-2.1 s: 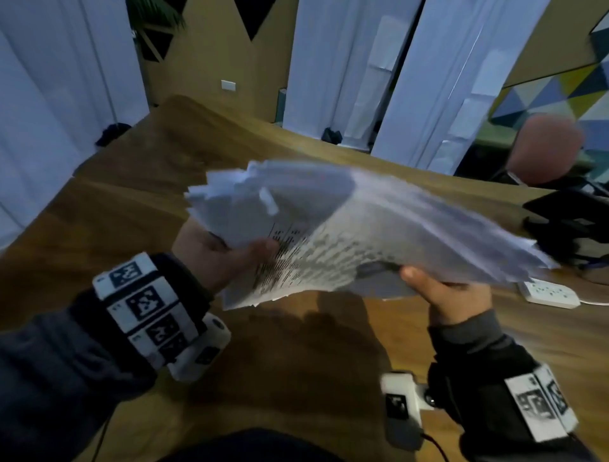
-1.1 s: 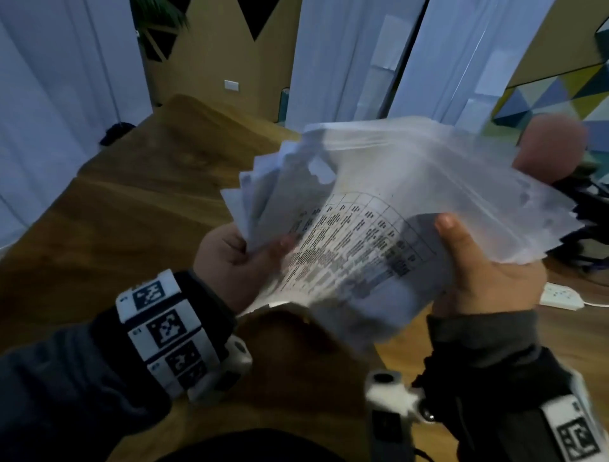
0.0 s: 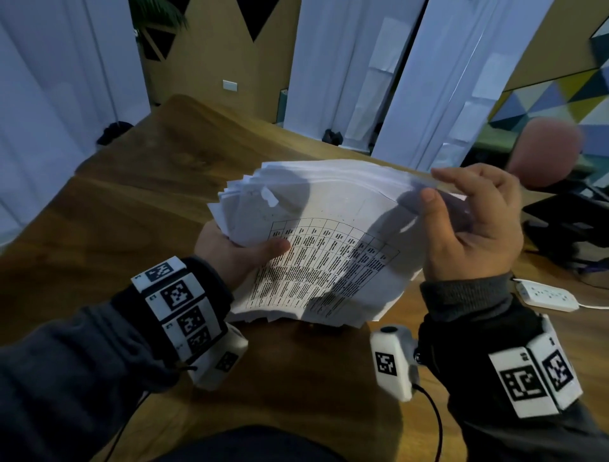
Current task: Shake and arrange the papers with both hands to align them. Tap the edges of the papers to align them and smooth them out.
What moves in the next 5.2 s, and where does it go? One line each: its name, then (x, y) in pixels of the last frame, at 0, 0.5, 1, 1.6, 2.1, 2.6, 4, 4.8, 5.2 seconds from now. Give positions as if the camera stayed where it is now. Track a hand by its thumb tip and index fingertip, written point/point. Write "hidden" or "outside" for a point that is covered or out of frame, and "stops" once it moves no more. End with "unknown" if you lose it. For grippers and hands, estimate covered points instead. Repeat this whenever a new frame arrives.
stack of printed white papers: (325, 248) (325, 247) (323, 245) (317, 245) (322, 255) (386, 251) (317, 285) (318, 291) (315, 290)
left hand: (290, 242)/(268, 216) (296, 244)/(270, 216) (288, 237)/(268, 217) (290, 237)/(273, 217) (312, 241)/(291, 247) (246, 259)/(237, 241) (244, 279)/(229, 259) (230, 223)/(221, 219) (232, 218)/(212, 208)
right hand: (429, 189)/(436, 170) (446, 181)/(444, 177) (456, 180)/(446, 184) (412, 186)/(408, 175) (353, 215)/(363, 162) (488, 205)/(484, 182) (392, 304)/(407, 289) (388, 300)/(399, 282) (394, 283)/(401, 277)

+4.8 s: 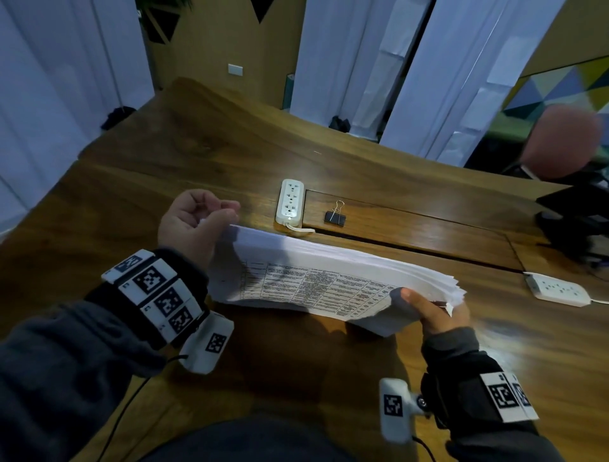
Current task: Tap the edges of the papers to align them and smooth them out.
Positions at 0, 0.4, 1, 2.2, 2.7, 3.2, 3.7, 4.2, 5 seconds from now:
stack of printed white papers: (324, 281) (320, 280) (323, 257) (302, 269) stops
left hand: (233, 210)/(224, 205) (236, 204)/(215, 194) (228, 244)/(212, 234) (216, 216)/(214, 227) (213, 212)/(213, 223) (208, 207)/(217, 225) (208, 213)/(218, 222) (208, 211)/(217, 223) (242, 242)/(222, 228)
right hand: (395, 291)/(407, 274) (402, 274)/(409, 268) (423, 265)/(431, 267) (423, 257)/(427, 262) (414, 241)/(426, 254) (421, 237)/(428, 251) (420, 241)/(429, 251) (412, 246)/(406, 249) (383, 291)/(387, 264)

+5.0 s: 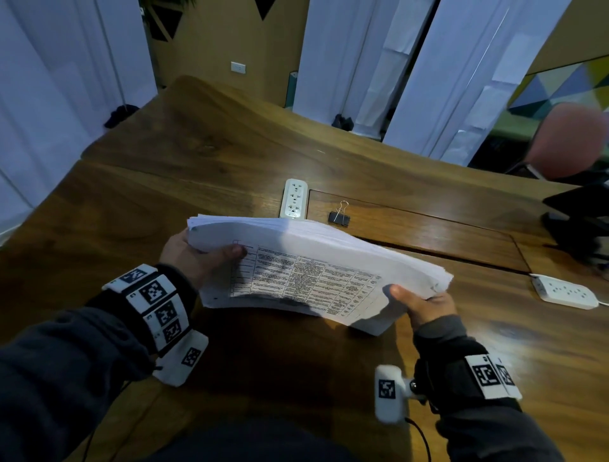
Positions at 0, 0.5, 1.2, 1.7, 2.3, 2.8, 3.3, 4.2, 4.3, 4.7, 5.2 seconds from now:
stack of printed white papers: (308, 272) (302, 265) (298, 265) (298, 260) (304, 256) (345, 234) (345, 240) (346, 248) (353, 242) (352, 245) (331, 258)
left hand: (246, 244)/(227, 231) (233, 234)/(214, 216) (202, 206)/(209, 221) (248, 244)/(214, 215) (316, 249)/(320, 180) (313, 203)/(310, 173) (288, 185)/(274, 173) (310, 184)/(279, 143) (299, 221)/(291, 186) (293, 225)/(284, 211) (280, 215)/(264, 193)
right hand: (390, 296)/(394, 267) (395, 257)/(418, 249) (401, 230)/(421, 235) (405, 227)/(420, 236) (358, 257)/(366, 234) (440, 255)/(438, 238) (421, 221)/(476, 209) (449, 205)/(461, 185) (473, 211)/(476, 182) (397, 267)/(400, 246) (406, 246)/(420, 230)

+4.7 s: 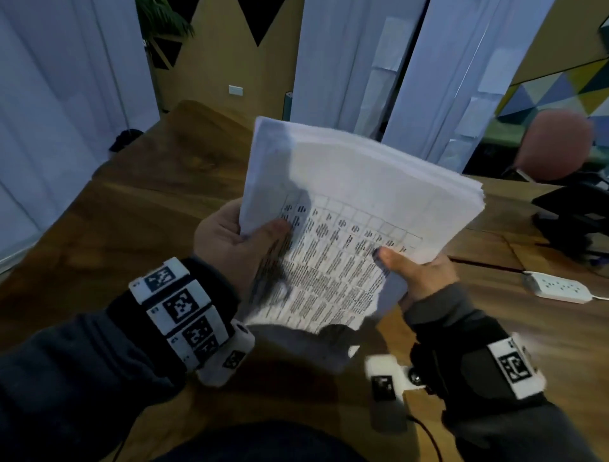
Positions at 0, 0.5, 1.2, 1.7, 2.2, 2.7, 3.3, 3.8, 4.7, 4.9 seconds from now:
stack of printed white papers: (341, 238) (322, 251) (334, 267) (333, 264) (331, 264) (349, 240) (357, 185) (344, 220) (326, 250) (326, 254)
left hand: (288, 223)/(279, 210) (276, 215)/(261, 196) (290, 227)/(273, 205) (271, 166)/(272, 210) (278, 180)/(275, 193) (288, 264)/(286, 239) (273, 237)/(261, 211) (267, 236)/(253, 236) (262, 260)/(251, 246) (262, 232)/(244, 217)
right hand: (380, 254)/(384, 238) (389, 238)/(400, 223) (404, 250)/(418, 227) (411, 243)/(427, 222) (406, 238)/(425, 227) (455, 227)/(436, 199) (362, 257)/(378, 238) (372, 270)/(380, 260) (362, 269)/(378, 246) (380, 240)/(408, 218)

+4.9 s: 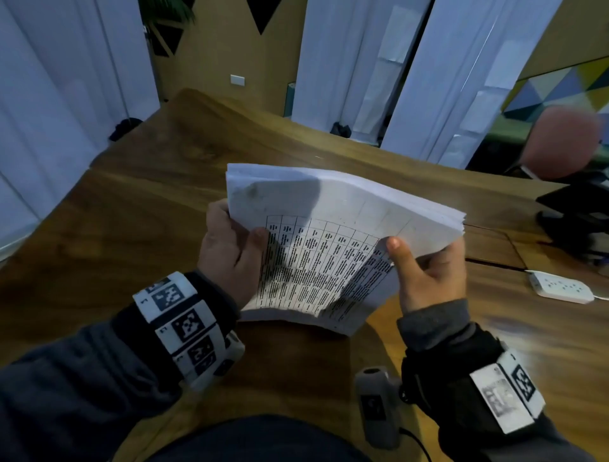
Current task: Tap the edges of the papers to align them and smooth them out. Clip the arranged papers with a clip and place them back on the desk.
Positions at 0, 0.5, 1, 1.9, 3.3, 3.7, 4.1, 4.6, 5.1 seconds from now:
stack of printed white papers: (328, 250) (322, 248) (320, 248) (318, 247) (324, 249) (326, 248) (324, 241) (290, 239) (270, 241)
left hand: (262, 226)/(244, 210) (269, 226)/(250, 206) (271, 225)/(251, 204) (268, 222)/(253, 200) (259, 152)/(260, 153) (278, 174)/(257, 152) (286, 204)/(280, 183) (252, 186)/(251, 176) (235, 187)/(230, 175)
right hand: (384, 237)/(413, 215) (407, 219)/(415, 184) (410, 216)/(413, 188) (412, 217)/(406, 190) (412, 218)/(411, 191) (411, 215)/(441, 186) (410, 211)/(426, 202) (375, 193)/(386, 189) (351, 223)/(354, 232)

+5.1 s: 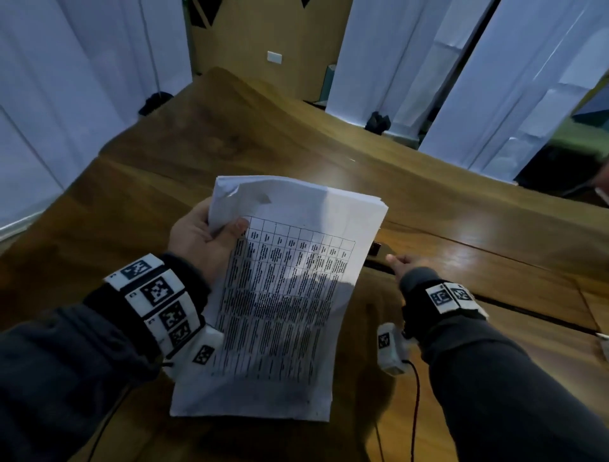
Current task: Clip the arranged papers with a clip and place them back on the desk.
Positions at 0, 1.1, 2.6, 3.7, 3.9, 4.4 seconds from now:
stack of printed white papers: (284, 291) (299, 314) (295, 430) (305, 418) (308, 427) (312, 442)
black binder clip: (375, 250) (446, 190) (402, 321) (441, 338) (457, 357) (450, 334)
left hand: (246, 216)/(241, 199) (282, 238)/(289, 226) (272, 322)/(285, 294) (285, 317)/(290, 297) (293, 324)/(297, 307) (309, 332)/(315, 321)
right hand: (385, 255)/(387, 263) (454, 189)/(477, 149) (404, 338)/(440, 290) (423, 439)/(407, 286) outside/(401, 249) (373, 377)/(400, 335)

